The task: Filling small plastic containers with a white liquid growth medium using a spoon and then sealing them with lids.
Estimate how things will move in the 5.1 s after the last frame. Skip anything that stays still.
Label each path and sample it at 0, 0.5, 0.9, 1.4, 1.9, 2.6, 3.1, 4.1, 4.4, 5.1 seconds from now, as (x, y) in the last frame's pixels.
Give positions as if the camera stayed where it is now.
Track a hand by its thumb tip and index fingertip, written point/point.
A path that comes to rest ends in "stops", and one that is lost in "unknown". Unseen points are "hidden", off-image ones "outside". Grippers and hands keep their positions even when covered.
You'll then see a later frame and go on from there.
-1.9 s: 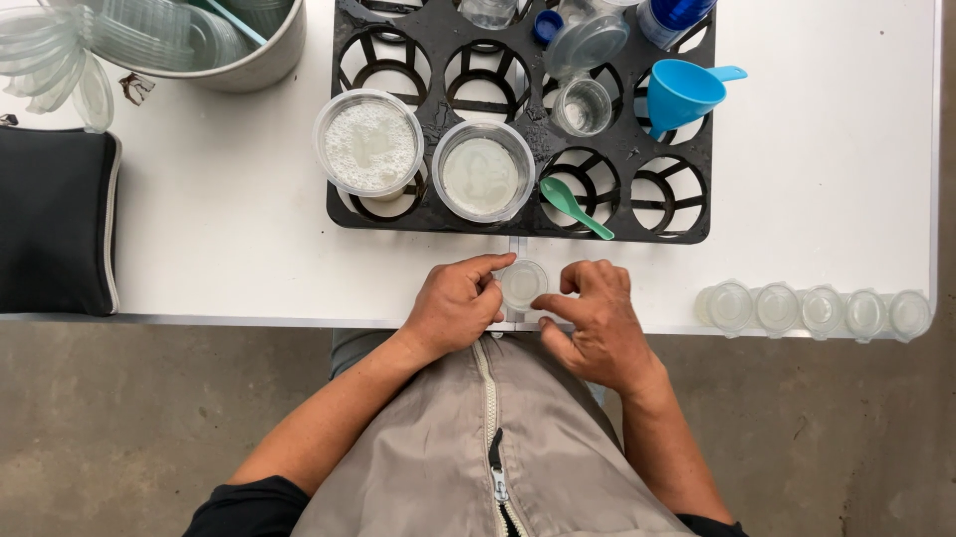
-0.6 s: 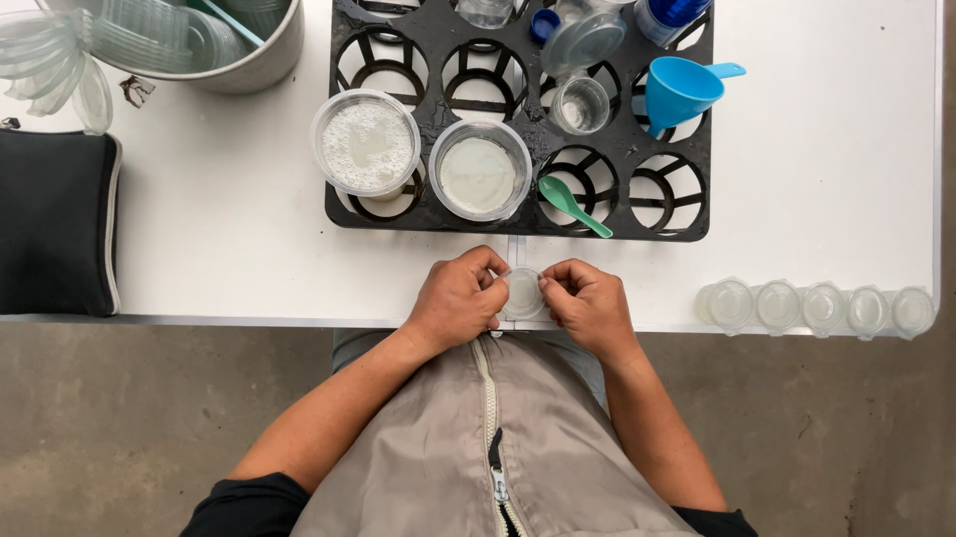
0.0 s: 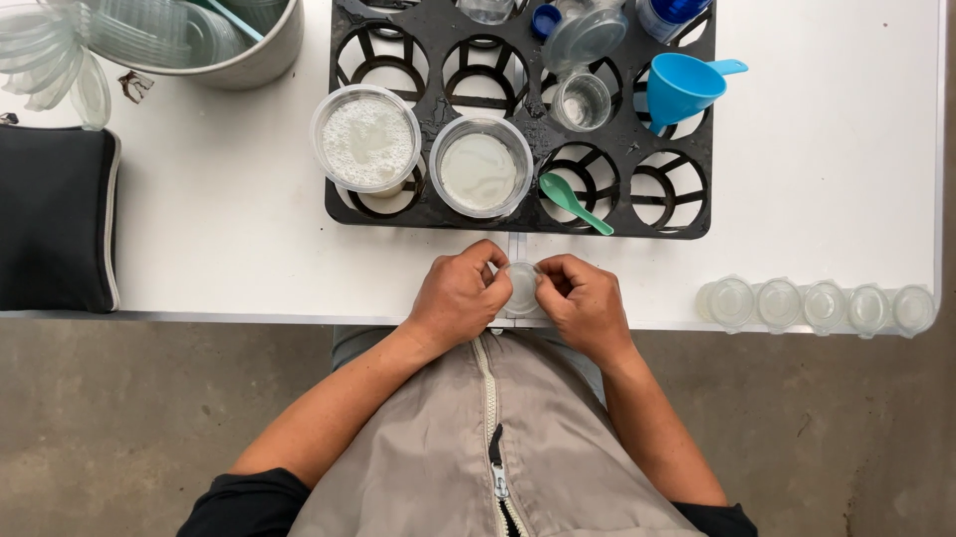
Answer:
small filled plastic cup with closed lid: (520, 289) (522, 288) (560, 297) (602, 309) (662, 310) (807, 272) (776, 228) (770, 243) (767, 249) (763, 255)
left hand: (504, 274)/(501, 277) (503, 284)/(510, 272) (519, 291)/(533, 278) (551, 326)/(557, 297) (556, 330)/(565, 299) (541, 314)/(554, 294) (538, 312)/(551, 292) stops
right hand: (537, 277)/(536, 275) (529, 294)/(537, 270) (573, 298)/(566, 279) (611, 304)/(601, 287) (666, 301)/(650, 282) (800, 255)/(781, 241) (787, 214)/(768, 203) (751, 224)/(783, 228) (748, 227)/(781, 238) (757, 214)/(794, 231)

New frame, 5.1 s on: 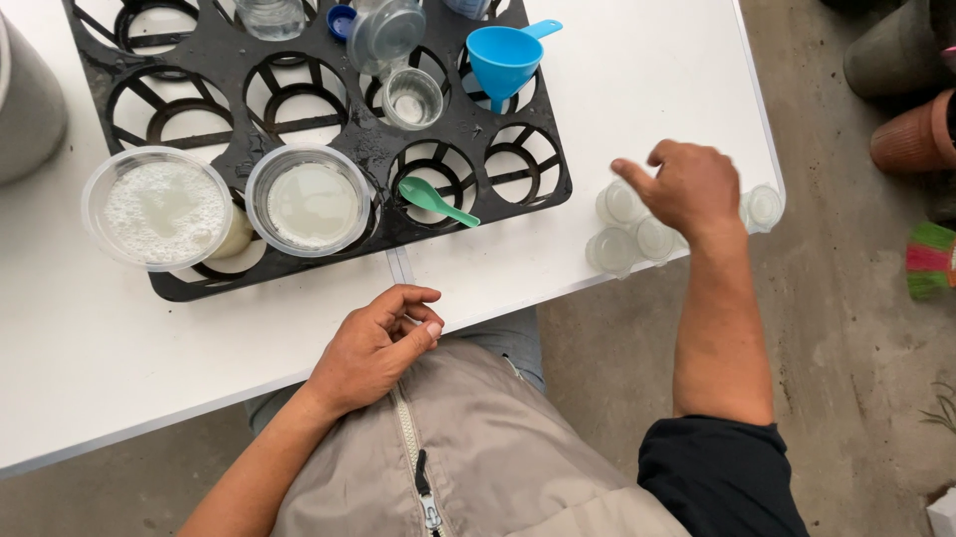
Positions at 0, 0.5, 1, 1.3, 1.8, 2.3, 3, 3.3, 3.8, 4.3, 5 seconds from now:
clear hinged-lid cup stack (down to one cup): (411, 98) (411, 98) (405, 84) (418, 76) (433, 296) (415, 316) (412, 325) (410, 326) (404, 333) (406, 332) (392, 332)
left hand: (433, 327)/(437, 299) (430, 331)/(433, 301) (416, 340)/(421, 311) (417, 342)/(422, 312) (434, 339)/(400, 256) (425, 335)/(418, 291) (434, 348)/(420, 311) (430, 348)/(417, 312) (423, 356)/(409, 320) (421, 354)/(412, 315) (402, 341)/(396, 305)
right hand: (612, 165)/(650, 170) (483, 138)/(489, 136) (389, 107)/(421, 98) (402, 94)/(440, 91) (446, 326)/(453, 269) (427, 350)/(430, 296) (435, 361)/(421, 310) (435, 364)/(419, 316) (418, 370)/(410, 334) (423, 366)/(416, 330) (424, 352)/(428, 309)

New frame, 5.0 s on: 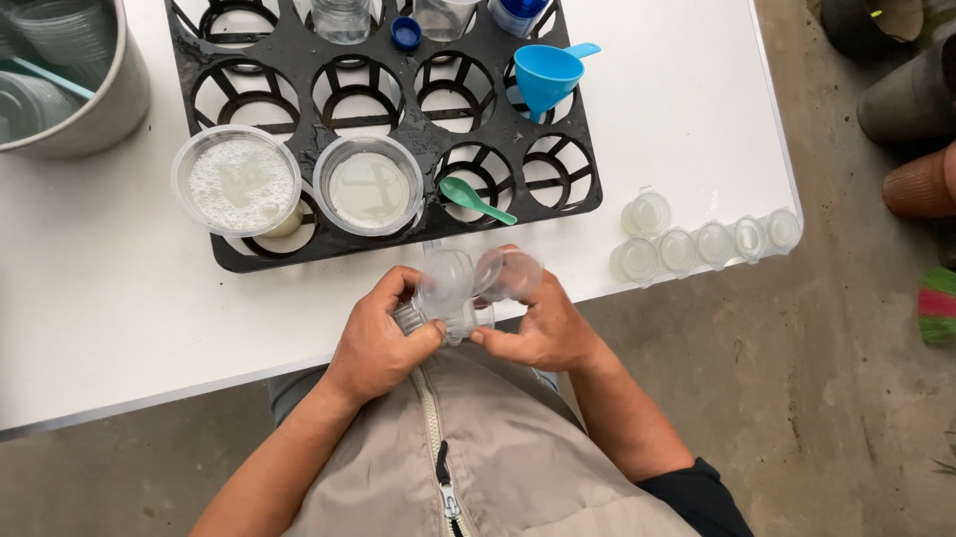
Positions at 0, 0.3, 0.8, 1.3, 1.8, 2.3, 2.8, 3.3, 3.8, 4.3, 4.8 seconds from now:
clear hinged-lid cup stack (down to one cup): (433, 313) (432, 310) (432, 305) (432, 311) (422, 300) (423, 294) (433, 292) (441, 297) (434, 301) (419, 306) (403, 306)
small clear cup with hinged lid: (482, 313) (533, 221) (537, 165) (544, 178) stops
small clear cup with hinged lid: hidden hidden hidden hidden (545, 203) (544, 161) (547, 175) stops
small clear cup with hinged lid: hidden hidden hidden hidden hidden hidden hidden hidden (452, 300) (491, 278) (500, 114)
left hand: (439, 325)/(435, 291) (433, 320)/(431, 290) (434, 304)/(429, 284) (444, 299)/(432, 283) (437, 293)/(428, 268) (444, 311)/(428, 258) (449, 308)/(434, 259) (458, 319)/(446, 272) (456, 328)/(439, 279) (434, 326)/(423, 265) (399, 328)/(403, 271)
right hand: (463, 333)/(469, 293) (532, 246)/(545, 214) (540, 188)/(564, 185) (461, 327)/(453, 285) (540, 237)/(555, 197) (536, 184)/(561, 173) (470, 310)/(472, 270) (463, 325)/(461, 272) (452, 333)/(444, 276) (492, 308)/(495, 246) (482, 134)/(497, 77)

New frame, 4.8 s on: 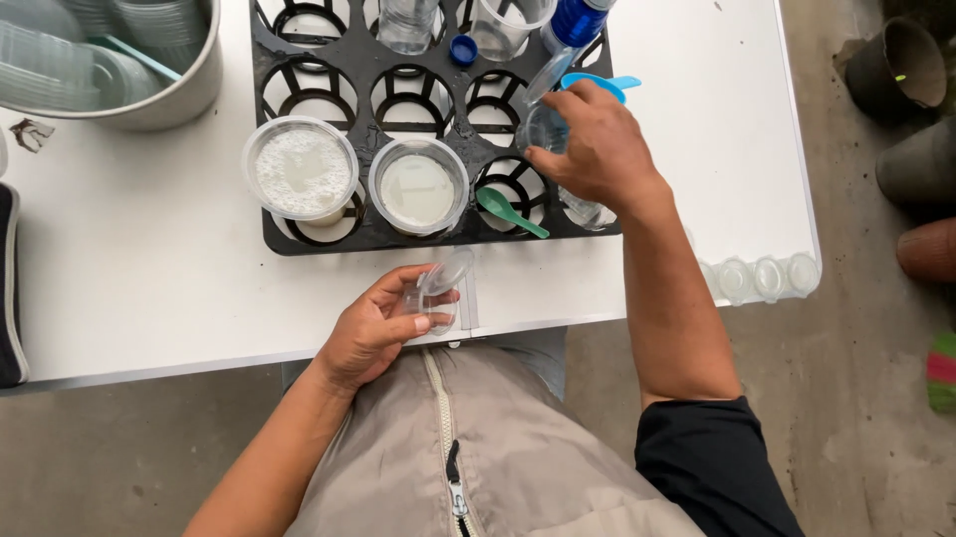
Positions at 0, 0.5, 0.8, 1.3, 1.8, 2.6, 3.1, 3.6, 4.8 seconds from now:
clear hinged-lid cup stack (down to one cup): (435, 303) (432, 300) (431, 302) (432, 304) (435, 305) (435, 303) (434, 299) (431, 304) (374, 303)
small clear cup with hinged lid: (544, 131) (501, 120) stops
left hand: (429, 324)/(438, 270) (421, 317)/(435, 270) (419, 317)/(436, 271) (419, 319)/(438, 269) (421, 320)/(441, 270) (420, 319)/(440, 268) (420, 319)/(441, 268) (416, 321)/(436, 267) (352, 333)/(368, 260)
right hand: (527, 148)/(546, 97) (490, 126)/(516, 79) (530, 118)/(539, 94) unknown

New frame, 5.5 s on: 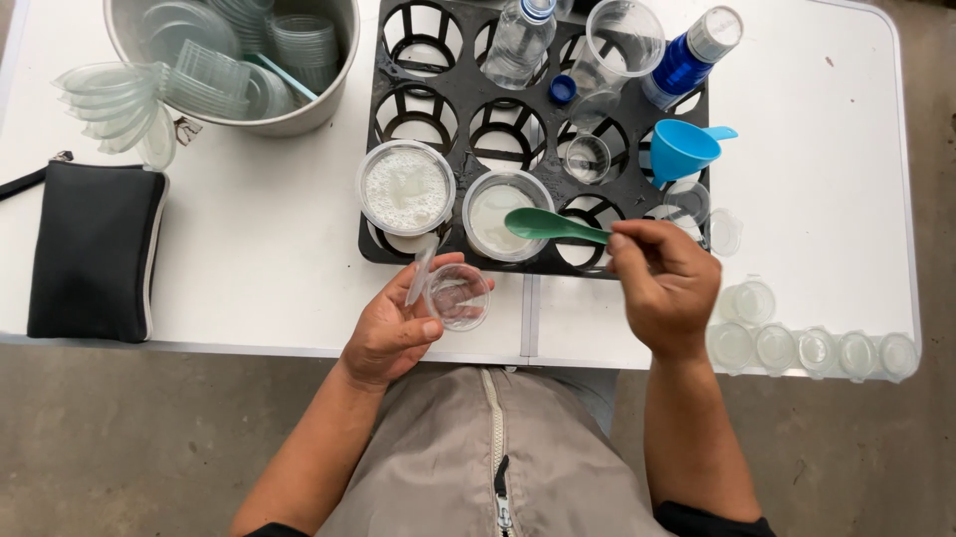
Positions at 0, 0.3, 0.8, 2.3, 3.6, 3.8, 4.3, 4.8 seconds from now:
clear hinged-lid cup stack (down to one cup): (456, 295) (453, 280) (455, 276) stops
green plastic spoon: (553, 225) (534, 218) (530, 224) (507, 261) (527, 229) (524, 243) (499, 262) (504, 265)
left hand: (440, 331)/(457, 254) (445, 316)/(452, 239) (445, 313)/(450, 238) (450, 310)/(455, 235) stops
right hand: (621, 236)/(618, 231) (593, 221)/(588, 218) (592, 218)/(589, 215) (565, 280)/(565, 276) (593, 226)/(588, 221) (596, 237)/(591, 231) (563, 279)/(565, 273) (564, 285)/(565, 279)

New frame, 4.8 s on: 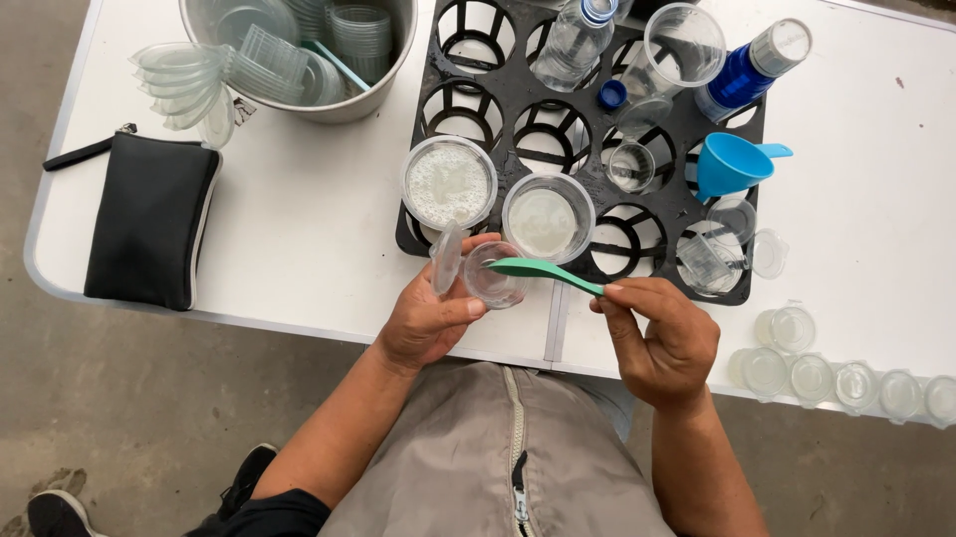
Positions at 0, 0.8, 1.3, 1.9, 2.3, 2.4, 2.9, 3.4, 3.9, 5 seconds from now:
green plastic spoon: (542, 268) (569, 226) (558, 229) (555, 257) (536, 265) (539, 265) (540, 269) (576, 229) (565, 222) (554, 253)
right hand: (601, 294)/(603, 289) (632, 239)/(626, 236) (626, 233)/(621, 229) (628, 257)/(624, 250) (601, 281)/(603, 273) (598, 290)/(600, 282) (596, 302)/(599, 294) (641, 261)/(642, 255) (626, 238)/(621, 237) (624, 256)/(620, 251)

